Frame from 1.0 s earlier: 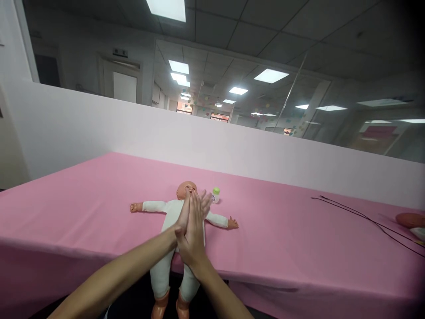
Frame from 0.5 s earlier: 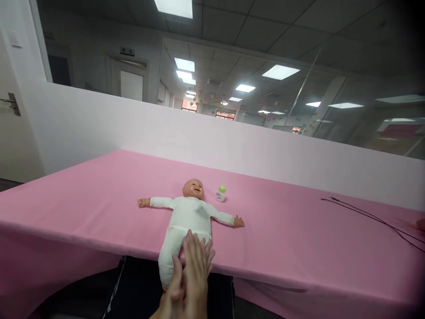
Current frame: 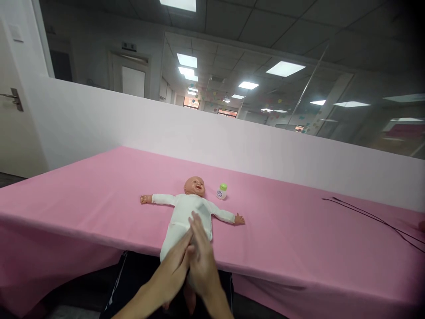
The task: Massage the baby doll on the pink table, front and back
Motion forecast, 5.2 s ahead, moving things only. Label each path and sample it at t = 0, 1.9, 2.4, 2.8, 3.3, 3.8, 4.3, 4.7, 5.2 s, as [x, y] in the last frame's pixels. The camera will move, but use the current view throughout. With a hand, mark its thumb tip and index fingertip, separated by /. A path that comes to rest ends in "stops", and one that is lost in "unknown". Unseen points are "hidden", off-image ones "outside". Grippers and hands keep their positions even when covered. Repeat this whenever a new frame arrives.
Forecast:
left hand: [189, 239]/[195, 221] [187, 219]/[182, 204] [199, 207]/[193, 196] [185, 212]/[179, 201] [195, 207]/[189, 197] [164, 250]/[167, 233] [178, 304]/[169, 258] [170, 296]/[169, 275] [185, 224]/[189, 217]
right hand: [184, 242]/[187, 215] [196, 217]/[204, 209] [194, 209]/[192, 197] [200, 207]/[205, 201] [192, 209]/[192, 199] [226, 210]/[231, 212] [232, 219]/[236, 215] [237, 214]/[238, 216] [203, 208]/[204, 210]

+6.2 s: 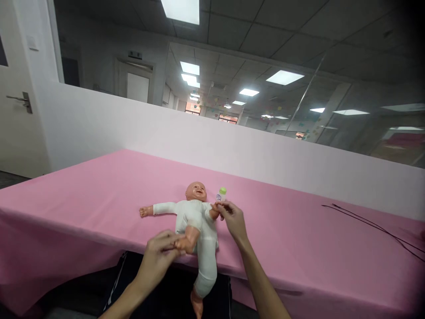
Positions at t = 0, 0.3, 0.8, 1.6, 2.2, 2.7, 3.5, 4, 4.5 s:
left hand: [185, 246]/[188, 239] [182, 229]/[182, 222] [161, 312]/[167, 305] [157, 291]/[167, 276] [158, 243]/[162, 234] [154, 205]/[154, 203] [194, 203]/[192, 201] [173, 195]/[171, 196] [188, 201]/[186, 199]
right hand: [217, 205]/[215, 205] [218, 206]/[218, 207] [241, 210]/[241, 215] [241, 206]/[245, 211] [231, 260]/[224, 268] [201, 289]/[188, 280] [208, 219]/[207, 212] [215, 312]/[211, 283] [218, 238]/[217, 226]

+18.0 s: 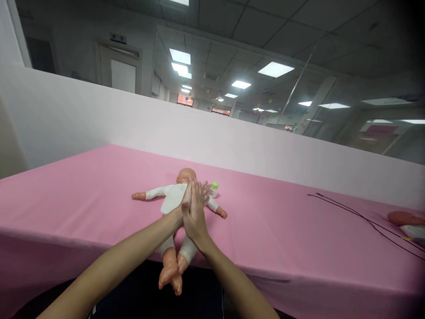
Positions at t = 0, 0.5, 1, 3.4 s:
right hand: [190, 193]/[196, 177] [187, 191]/[187, 180] [193, 194]/[190, 195] [190, 231]/[183, 222]

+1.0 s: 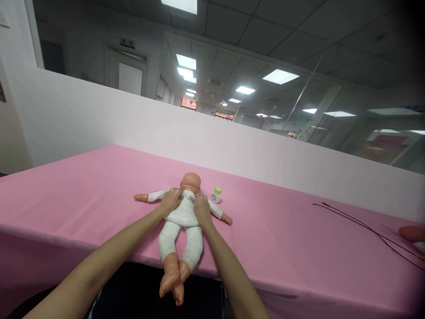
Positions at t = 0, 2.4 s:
right hand: [195, 198]/[192, 198] [192, 236]/[184, 226]

